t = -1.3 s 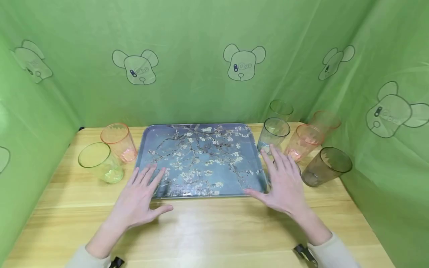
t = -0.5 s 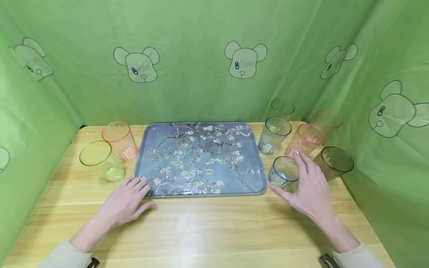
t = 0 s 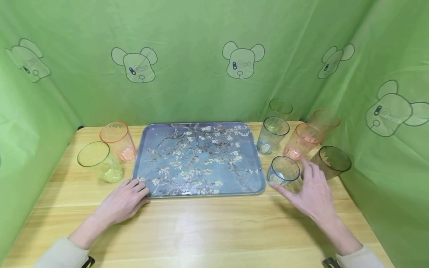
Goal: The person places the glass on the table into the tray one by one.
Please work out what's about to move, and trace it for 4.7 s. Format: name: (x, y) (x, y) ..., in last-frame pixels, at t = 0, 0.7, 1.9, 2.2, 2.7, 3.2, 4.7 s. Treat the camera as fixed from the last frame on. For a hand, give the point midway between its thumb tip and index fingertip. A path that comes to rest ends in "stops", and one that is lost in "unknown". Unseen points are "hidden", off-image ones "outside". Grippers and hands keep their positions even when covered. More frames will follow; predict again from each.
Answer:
blue glass mug: (283, 173) (283, 173) (281, 173) (281, 173) (278, 167) (268, 161) (237, 141)
right hand: (297, 171) (298, 171) (293, 171) (292, 170) (291, 165) (278, 160) (250, 141)

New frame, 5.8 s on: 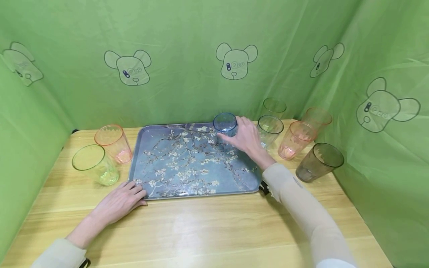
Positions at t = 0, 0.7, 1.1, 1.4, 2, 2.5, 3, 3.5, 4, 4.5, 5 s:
right hand: (238, 126) (239, 121) (240, 123) (241, 123) (243, 122) (240, 117) (248, 119) (267, 126) (303, 133) (330, 148) (335, 154)

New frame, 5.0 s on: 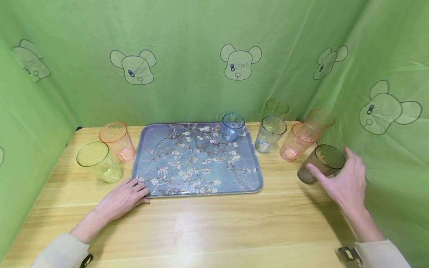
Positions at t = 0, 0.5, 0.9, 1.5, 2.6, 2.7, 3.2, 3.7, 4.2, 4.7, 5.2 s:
dark smoky gray tumbler: (321, 164) (321, 164) (321, 164) (320, 163) (315, 161) (313, 161) (303, 159) (285, 155) (264, 149) (246, 143) (230, 138)
right hand: (337, 156) (337, 164) (335, 165) (334, 164) (325, 164) (323, 164) (313, 162) (295, 152) (274, 148) (257, 142) (243, 137)

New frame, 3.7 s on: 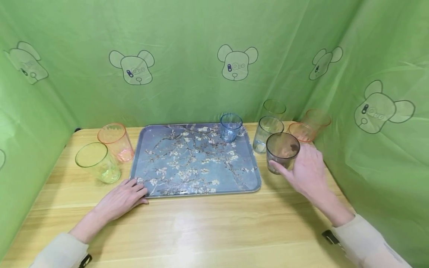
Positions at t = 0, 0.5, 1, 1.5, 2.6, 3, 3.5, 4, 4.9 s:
dark smoky gray tumbler: (282, 153) (262, 147) (244, 141) (228, 136) (208, 128) (205, 124) (200, 123) (200, 123) (205, 121)
right hand: (292, 151) (271, 147) (255, 141) (241, 137) (222, 128) (219, 123) (214, 124) (213, 124) (218, 120)

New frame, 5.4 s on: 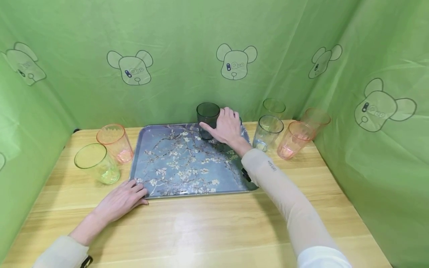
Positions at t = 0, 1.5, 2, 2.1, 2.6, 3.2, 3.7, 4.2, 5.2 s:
right hand: (222, 118) (232, 114) (249, 118) (255, 119) (284, 128) (311, 133) (316, 136) (313, 138) (309, 138)

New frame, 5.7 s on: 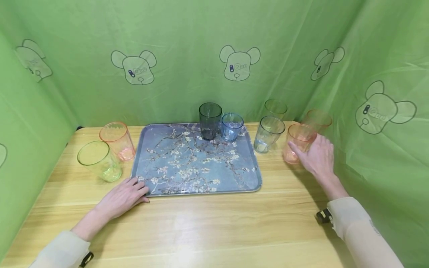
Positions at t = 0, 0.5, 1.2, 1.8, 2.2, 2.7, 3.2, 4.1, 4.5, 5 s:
pink translucent tumbler: (299, 144) (296, 145) (283, 146) (263, 145) (244, 143) (228, 141) (211, 138) (192, 131) (184, 127) (179, 124)
right hand: (311, 140) (307, 143) (294, 144) (273, 144) (254, 143) (238, 142) (222, 140) (202, 131) (195, 127) (191, 122)

